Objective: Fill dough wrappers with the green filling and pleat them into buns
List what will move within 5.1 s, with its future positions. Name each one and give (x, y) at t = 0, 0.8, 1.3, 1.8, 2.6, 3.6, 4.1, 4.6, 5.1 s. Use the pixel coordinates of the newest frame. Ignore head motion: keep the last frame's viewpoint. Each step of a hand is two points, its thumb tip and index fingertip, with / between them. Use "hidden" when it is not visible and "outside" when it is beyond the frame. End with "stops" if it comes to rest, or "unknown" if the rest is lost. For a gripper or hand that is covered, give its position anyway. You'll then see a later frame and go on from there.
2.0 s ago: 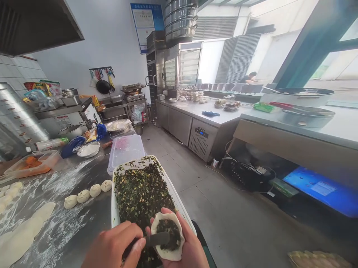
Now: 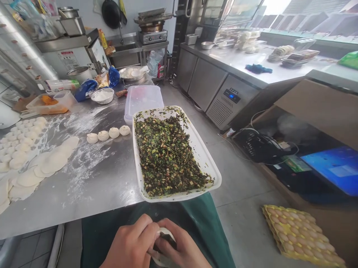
metal filling spatula: (158, 257) (159, 252) (163, 256) (161, 251) (168, 252) (166, 256) (165, 253) (164, 254) (163, 258)
dough wrapper for a bun: (164, 244) (163, 233) (164, 234) (164, 235) (164, 233) (162, 230) (161, 229) (159, 228) (161, 233)
left hand: (148, 238)/(160, 235) (143, 232)/(157, 219) (146, 235)/(159, 230) (145, 231)/(158, 220) (148, 233)/(161, 224) (149, 231)/(160, 227) (149, 231)/(161, 220) (150, 232)/(163, 218) (148, 233)/(162, 221)
right hand: (155, 234)/(155, 241) (160, 227)/(154, 222) (155, 225)/(154, 231) (157, 233)/(151, 227) (156, 229)/(155, 234) (156, 224)/(153, 228) (156, 227)/(152, 228) (154, 239)/(151, 231) (161, 203)/(151, 225)

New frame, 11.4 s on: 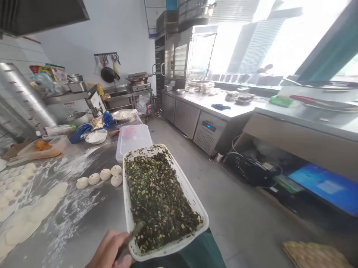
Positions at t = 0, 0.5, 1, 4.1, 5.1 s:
metal filling spatula: hidden (172, 186) hidden hidden (161, 233)
dough wrapper for a bun: hidden hidden (271, 254) (188, 209) (226, 208)

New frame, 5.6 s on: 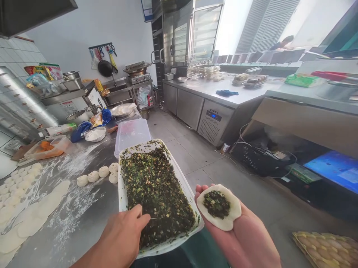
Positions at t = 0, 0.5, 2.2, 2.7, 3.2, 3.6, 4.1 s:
metal filling spatula: (151, 219) (149, 234) hidden hidden (154, 225) (155, 208) hidden
dough wrapper for a bun: (219, 206) (221, 211) (174, 204) (171, 204) (170, 210) (170, 211) (201, 208)
left hand: (136, 226)/(146, 228) (145, 231)/(152, 245) unknown
right hand: (219, 194)/(213, 185) (225, 196)/(217, 190) (182, 183)/(173, 183) (180, 184)/(170, 181) (180, 185)/(167, 186) (180, 187)/(170, 185) (203, 193)/(191, 187)

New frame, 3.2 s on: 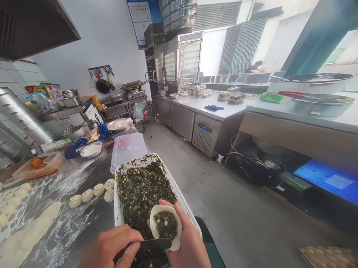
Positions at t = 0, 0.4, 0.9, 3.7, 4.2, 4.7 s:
metal filling spatula: (150, 244) (151, 226) hidden outside outside outside
dough wrapper for a bun: (166, 226) (165, 228) (195, 222) outside outside outside
left hand: (136, 237)/(142, 243) (136, 228)/(139, 236) (135, 253)/(142, 259) (127, 257)/(128, 247) unknown
right hand: (173, 199)/(162, 201) (174, 201)/(165, 200) (196, 206)/(184, 201) (153, 234)/(139, 239) unknown

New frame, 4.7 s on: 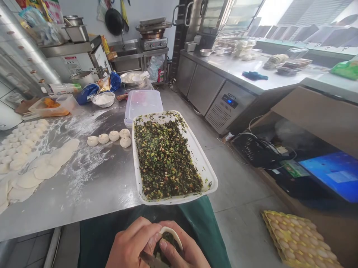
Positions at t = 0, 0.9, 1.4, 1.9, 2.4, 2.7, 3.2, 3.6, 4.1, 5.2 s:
metal filling spatula: (152, 261) (159, 259) (163, 251) (165, 258) (167, 253) (165, 257) (171, 255) (166, 254) (170, 247) (167, 250)
dough wrapper for a bun: (168, 245) (165, 240) (167, 236) (166, 234) (168, 235) (168, 233) (166, 234) (166, 233) (165, 229) (164, 226)
left hand: (154, 235)/(162, 232) (150, 243)/(164, 240) (151, 231)/(162, 221) (152, 235)/(163, 229) (152, 230)/(162, 225) (152, 231)/(163, 222) (154, 235)/(165, 224) (149, 231)/(160, 227) (151, 231)/(165, 220) (154, 232)/(165, 221)

